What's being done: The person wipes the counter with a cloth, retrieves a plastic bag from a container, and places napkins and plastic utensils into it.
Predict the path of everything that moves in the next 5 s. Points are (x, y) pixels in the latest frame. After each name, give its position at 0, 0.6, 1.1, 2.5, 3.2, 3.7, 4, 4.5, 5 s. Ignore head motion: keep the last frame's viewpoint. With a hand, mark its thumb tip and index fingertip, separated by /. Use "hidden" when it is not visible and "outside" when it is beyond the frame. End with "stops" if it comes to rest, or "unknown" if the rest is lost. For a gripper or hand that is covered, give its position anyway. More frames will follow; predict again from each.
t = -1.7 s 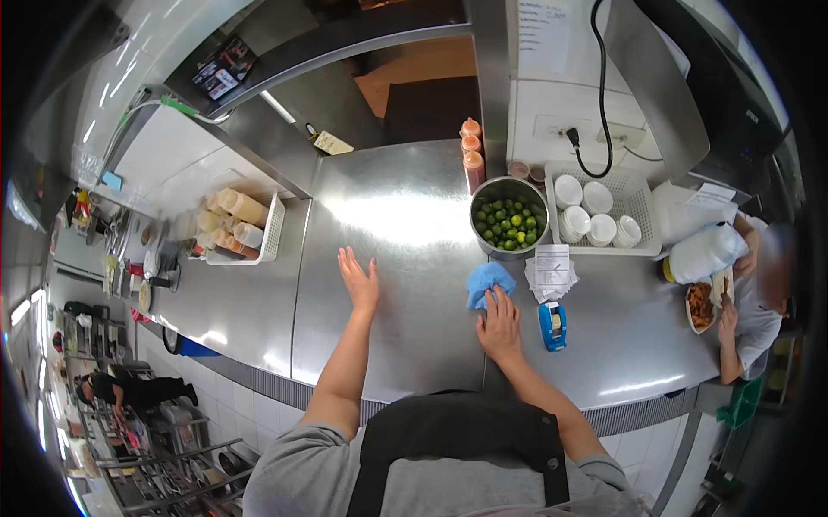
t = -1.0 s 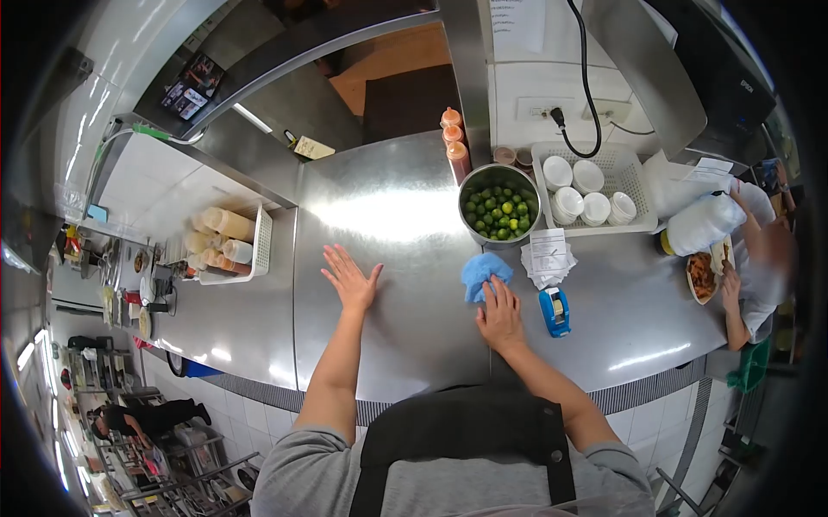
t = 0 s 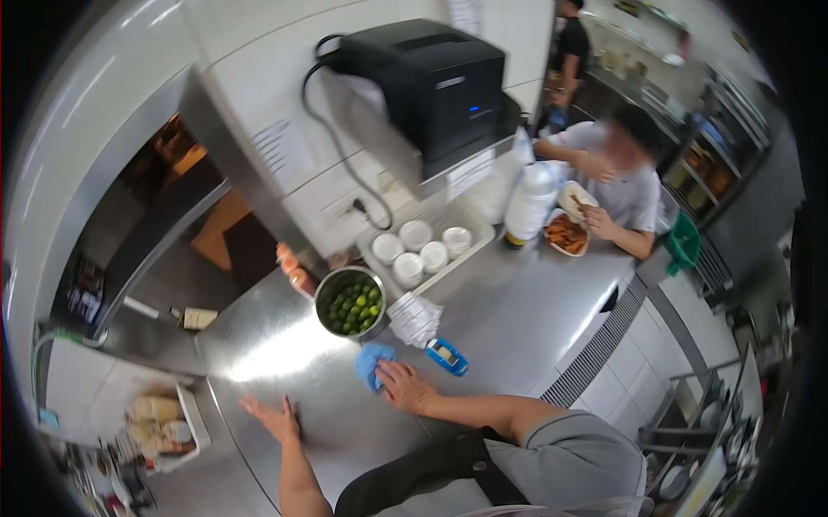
stack of white napkins: hidden hidden hidden (155, 180) (155, 180) (155, 180) (245, 352) (295, 411) (385, 410)
left hand: (285, 398)/(246, 396) (282, 398)/(246, 401) (282, 396)/(246, 401) (283, 396)/(246, 400) (281, 394)/(250, 400) (177, 335)/(205, 346) (230, 334)/(243, 344) (288, 402)/(295, 396) (380, 396)/(351, 387)
right hand: (388, 392)/(379, 369) (387, 393)/(378, 370) (386, 394)/(378, 370) (386, 393)/(376, 370) (387, 393)/(376, 370) (388, 398)/(371, 379) (382, 407)/(363, 388) (381, 413)/(363, 392) (378, 398)/(383, 376)

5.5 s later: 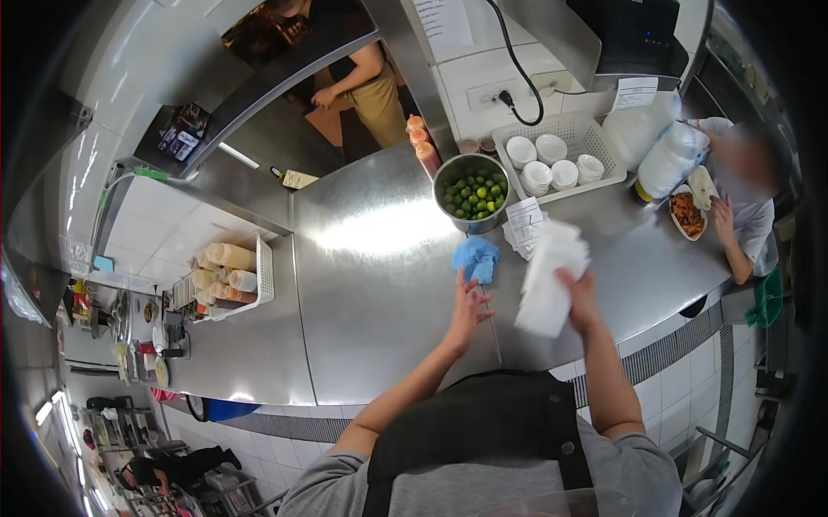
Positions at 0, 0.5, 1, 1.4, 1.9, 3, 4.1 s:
blue cloth: (475, 258) (475, 258) (475, 258) (475, 258) (479, 257) (459, 278) (459, 278)
stack of white napkins: (551, 279) (634, 248) (604, 214) (593, 212) (592, 211) (592, 211) hidden
left hand: (470, 287)/(459, 271) (426, 272)/(412, 267) (466, 313)/(444, 287) (481, 324)/(461, 291) (483, 280)/(472, 251) (335, 418)/(334, 421) (330, 372)/(335, 360)
right hand: (555, 272)/(557, 262) (648, 237)/(637, 235) (618, 204)/(611, 208) (605, 202)/(602, 213) (617, 247)/(615, 247) (338, 363)/(320, 334) (256, 382)/(249, 365)

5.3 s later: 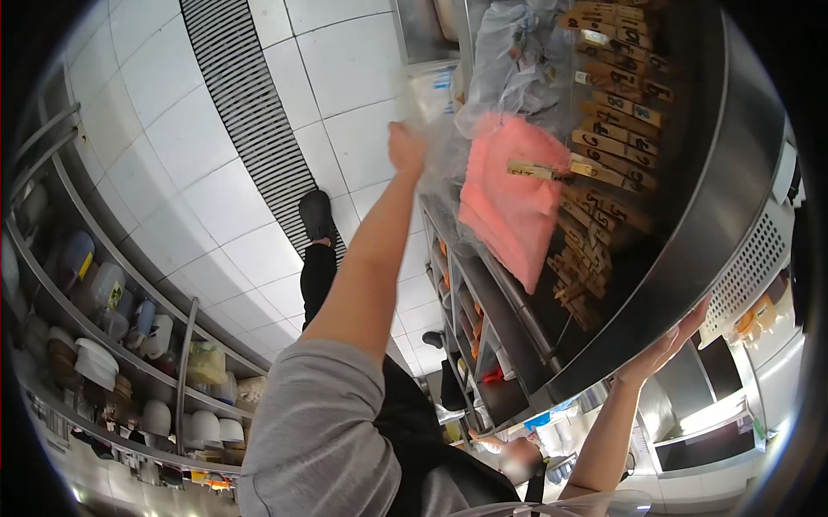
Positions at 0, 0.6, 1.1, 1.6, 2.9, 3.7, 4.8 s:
translucent plastic container: (437, 123) (405, 131) stops
white plastic bag with handwriting: hidden hidden (388, 112) (413, 118) (415, 134) (414, 441) (600, 404)
left hand: (427, 127)/(401, 129) (417, 117)/(365, 125) (432, 132)/(402, 117) (451, 143)/(424, 122) (410, 168)/(392, 152) (319, 471)/(338, 406) (610, 390)/(626, 377)
right hand: (681, 326)/(709, 284) (683, 325)/(714, 283) (683, 325)/(712, 282) (684, 320)/(712, 281) (681, 325)/(713, 286) (676, 332)/(714, 302) (596, 416)/(603, 413)

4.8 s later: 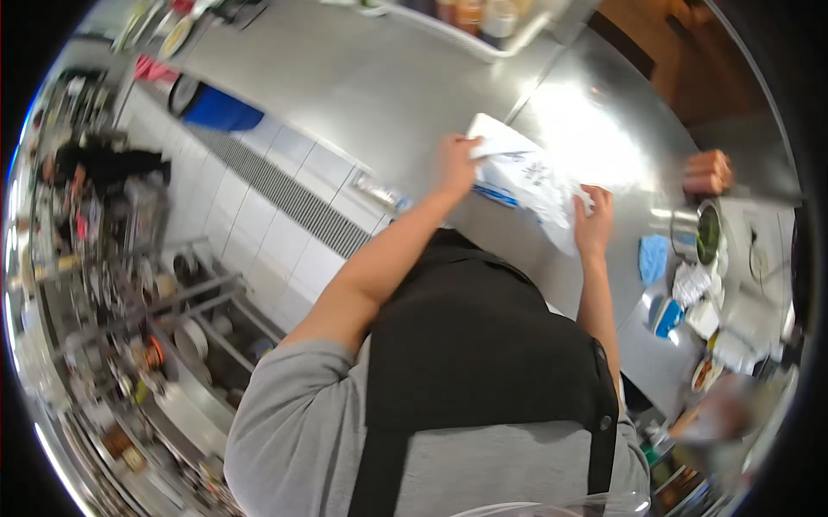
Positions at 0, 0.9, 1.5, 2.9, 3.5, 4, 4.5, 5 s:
white plastic bag with handwriting: (524, 178) (537, 167) (528, 171) (554, 204) (504, 191) (518, 194) (483, 184) (345, 243)
clear blue-printed pack of plastic bags: hidden hidden hidden hidden (589, 167) (593, 214) (600, 221) (600, 221)
left hand: (485, 159)/(476, 141) (486, 116)/(488, 124) (499, 122)/(498, 126) (584, 199)/(592, 176) (503, 149)/(504, 145) (526, 180)/(520, 161) (493, 176)/(466, 129) (340, 241)/(324, 234)
right hand: (577, 199)/(582, 190) (592, 183)/(593, 185) (570, 173)/(568, 187) (579, 196)/(585, 190) (643, 208)/(646, 210) (614, 199)/(638, 183) (502, 175)/(499, 175) (376, 176)/(383, 160)

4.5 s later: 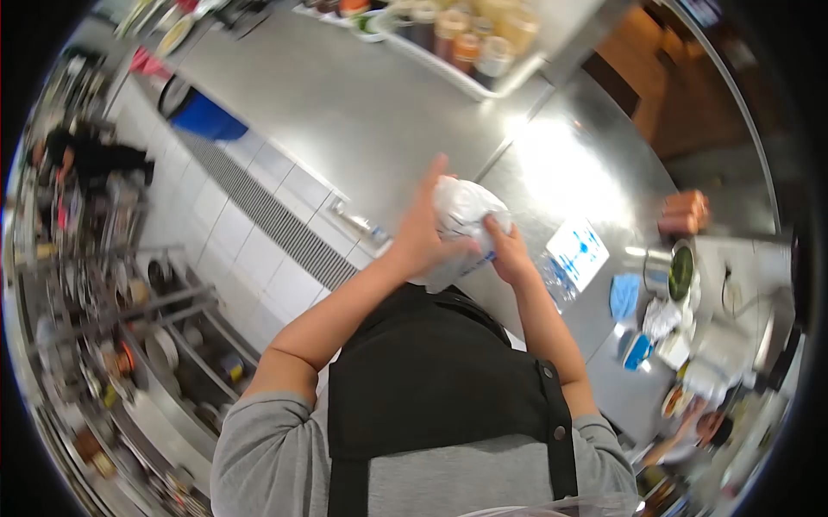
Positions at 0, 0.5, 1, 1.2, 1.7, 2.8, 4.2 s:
white plastic bag with handwriting: (462, 227) (321, 271) (331, 211) hidden hidden hidden hidden
left hand: (472, 224)/(451, 175) (316, 269)/(301, 261) (331, 216)/(322, 216) (350, 210)/(345, 211) (353, 214)/(352, 214) (269, 272)/(270, 275) (550, 301)/(560, 279)
right hand: (481, 218)/(477, 216) (357, 211)/(365, 195) (396, 178)/(409, 157) (398, 180)/(413, 159) (404, 181)/(417, 158) (400, 187)/(417, 177) (485, 441)/(485, 443)

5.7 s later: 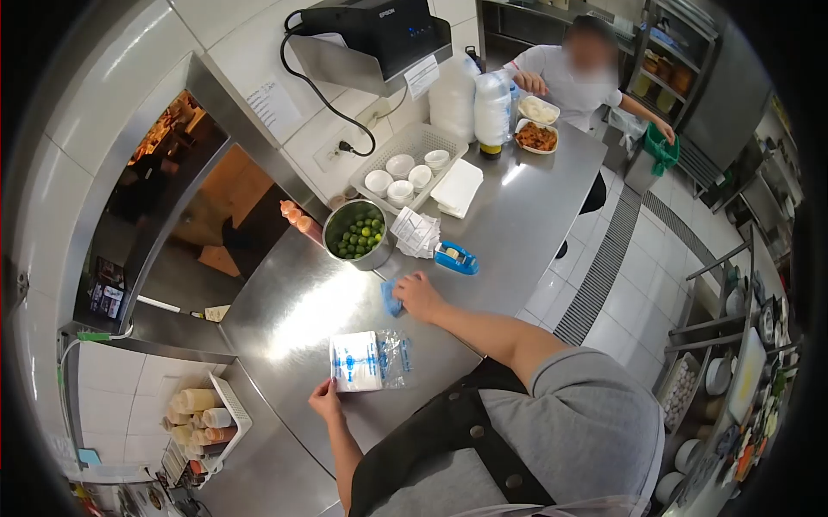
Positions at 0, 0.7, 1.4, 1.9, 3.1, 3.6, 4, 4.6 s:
blue cloth: (391, 299) (413, 286) stops
clear blue-printed pack of plastic bags: (364, 361) (371, 340) (408, 331) (404, 329) (403, 329) (415, 348) stops
left hand: (332, 379)/(331, 379) (353, 368)/(355, 366) (374, 386)/(339, 334) outside (392, 356)/(392, 358) (393, 377)/(394, 378) (389, 367)/(391, 370) (384, 361)/(389, 361)
right hand: (404, 303)/(396, 294) (393, 331)/(386, 319) (430, 319)/(432, 301) (426, 319)/(437, 310) (432, 312)/(433, 307) (442, 329)/(434, 336) (444, 328)/(432, 331) (429, 332)/(429, 328)

